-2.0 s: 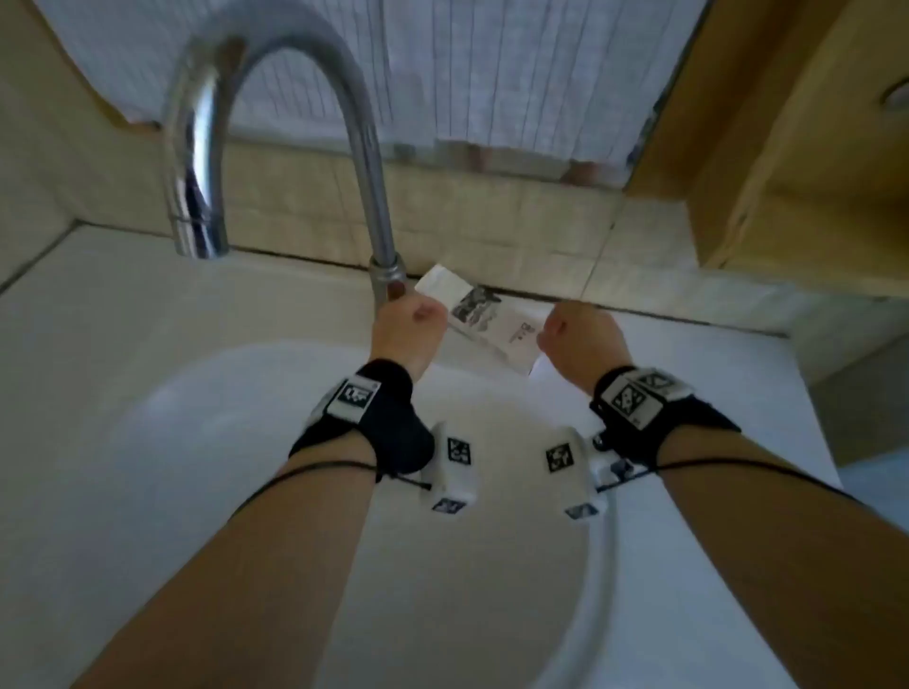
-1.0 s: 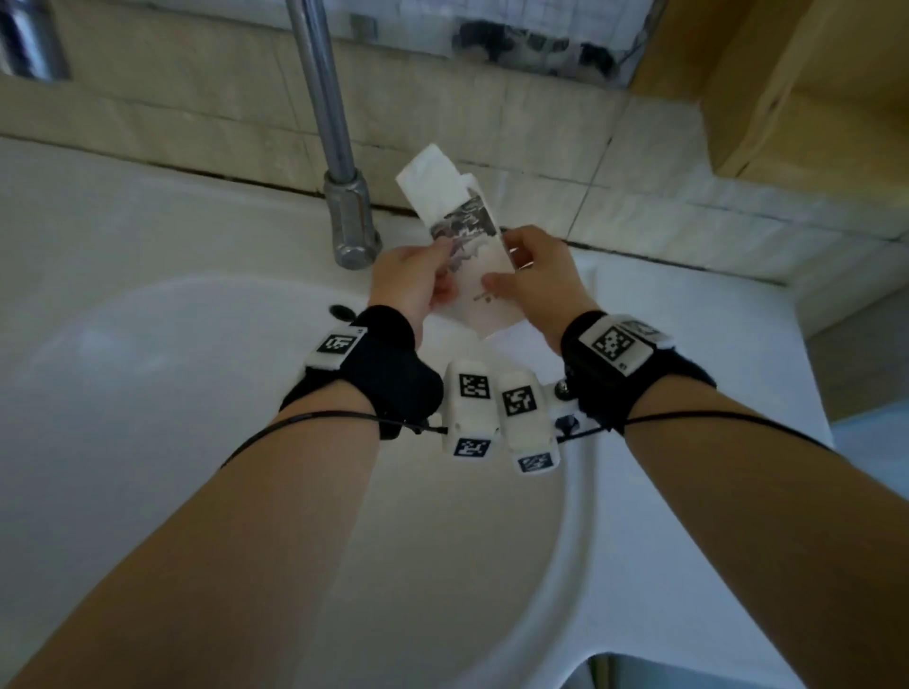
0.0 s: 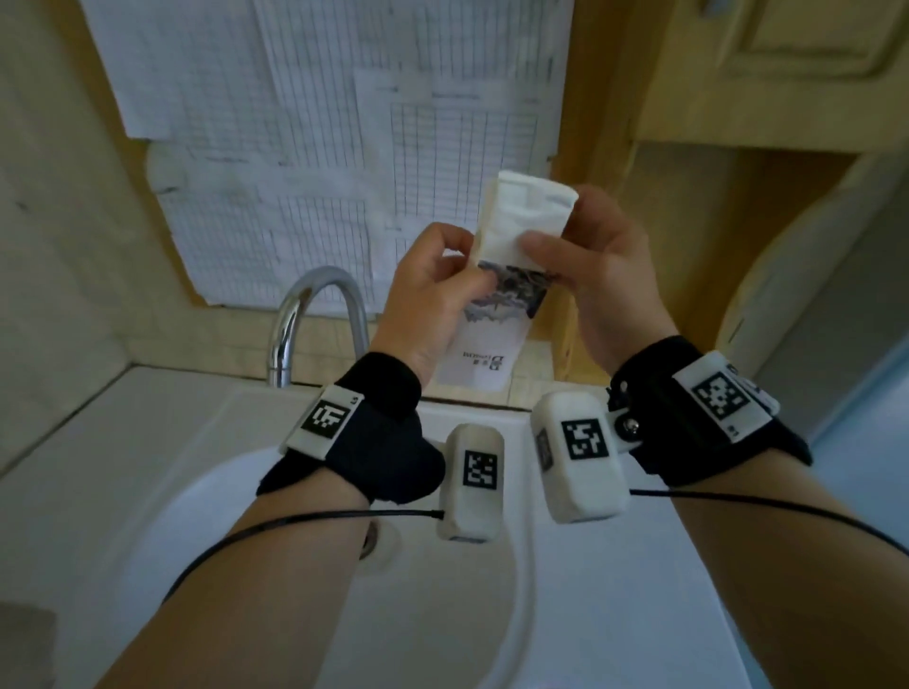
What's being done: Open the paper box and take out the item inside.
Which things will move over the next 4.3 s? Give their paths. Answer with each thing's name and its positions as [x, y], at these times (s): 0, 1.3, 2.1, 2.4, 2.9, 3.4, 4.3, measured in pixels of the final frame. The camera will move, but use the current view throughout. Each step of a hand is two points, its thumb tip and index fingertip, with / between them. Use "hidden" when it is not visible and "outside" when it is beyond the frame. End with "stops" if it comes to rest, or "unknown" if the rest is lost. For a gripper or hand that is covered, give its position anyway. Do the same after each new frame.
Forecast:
small white paper box with dark landscape print: [494, 321] [456, 373] [487, 344] [516, 330] [517, 323] [521, 327] [522, 318]
white folded packet: [523, 222] [489, 328] [467, 270] [468, 283] hidden hidden hidden
left hand: [495, 275]/[485, 260] [505, 377]/[495, 342] [508, 301]/[516, 273] [475, 292]/[459, 255] [487, 316]/[487, 297] [509, 318]/[508, 303] [497, 318]/[492, 276]
right hand: [522, 241]/[529, 207] [510, 321]/[505, 306] [489, 357]/[482, 303] [513, 348]/[514, 326] [514, 353]/[519, 322] [523, 371]/[519, 315] [475, 354]/[521, 314]

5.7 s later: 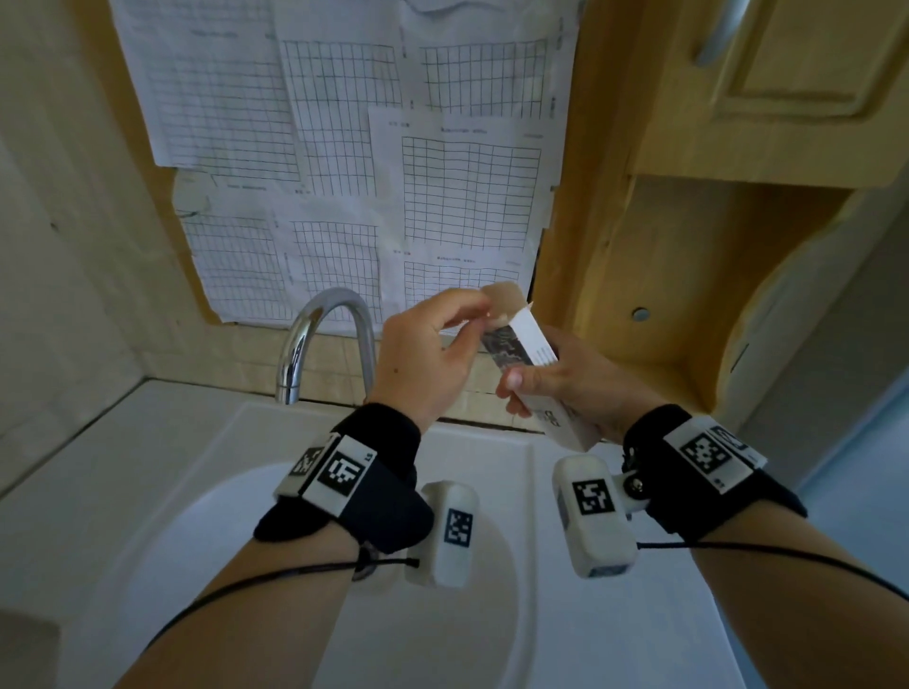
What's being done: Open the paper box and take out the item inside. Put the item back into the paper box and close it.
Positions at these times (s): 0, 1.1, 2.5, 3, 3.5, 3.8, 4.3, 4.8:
small white paper box with dark landscape print: [537, 372] [533, 363] [508, 378] [516, 351] [518, 355] [520, 356] stops
left hand: [483, 316]/[495, 299] [507, 304]/[492, 289] [510, 325]/[494, 308] [550, 369]/[517, 301] [547, 377]/[514, 304] [551, 381]/[516, 306] [550, 387]/[533, 310] [553, 380]/[526, 310]
right hand: [492, 379]/[492, 353] [475, 382]/[494, 341] [525, 317]/[530, 304] [531, 318]/[544, 308] [536, 323]/[552, 314] [540, 322]/[556, 313] [544, 324]/[560, 314] [534, 334]/[544, 320]

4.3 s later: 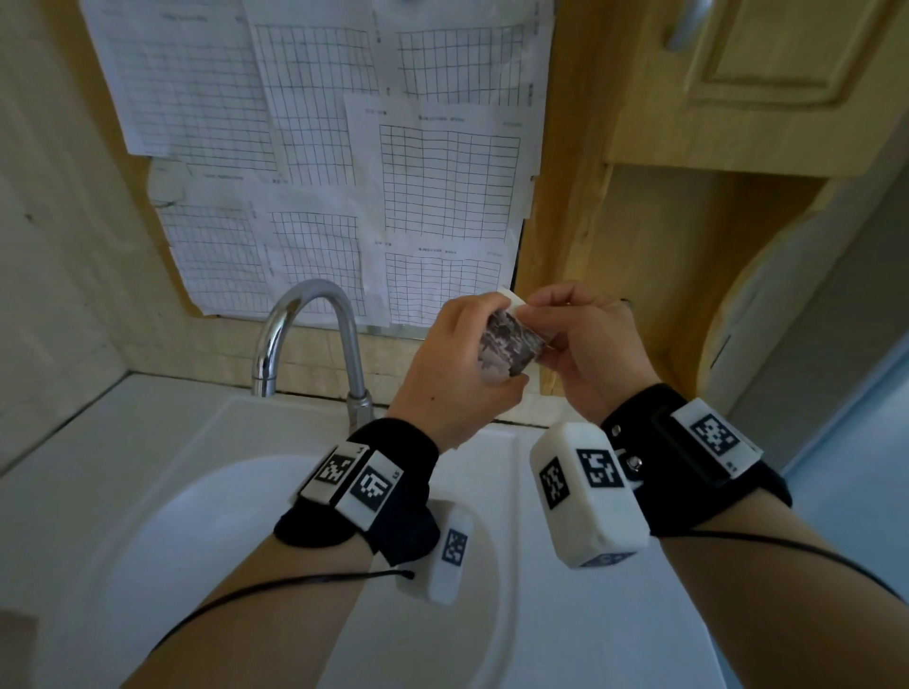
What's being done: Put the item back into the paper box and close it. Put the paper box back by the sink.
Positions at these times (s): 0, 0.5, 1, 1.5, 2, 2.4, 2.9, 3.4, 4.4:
small white paper box with dark landscape print: [501, 352] [496, 353] [495, 385] [504, 397] [503, 392] [499, 403] [525, 374] [598, 371] [612, 443]
left hand: [523, 377]/[507, 300] [527, 371]/[500, 300] [490, 324]/[496, 294] [492, 336]/[491, 321] [487, 332]/[496, 318] [482, 330]/[493, 328] [512, 340]/[498, 323] [550, 331]/[539, 341] [579, 452]/[599, 449]
right hand: [517, 314]/[532, 305] [507, 325]/[517, 310] [517, 322]/[515, 299] [520, 325]/[517, 318] [518, 338]/[521, 323] [516, 349]/[522, 336] [571, 331]/[588, 333] [652, 400]/[644, 393] [646, 462]/[640, 451]

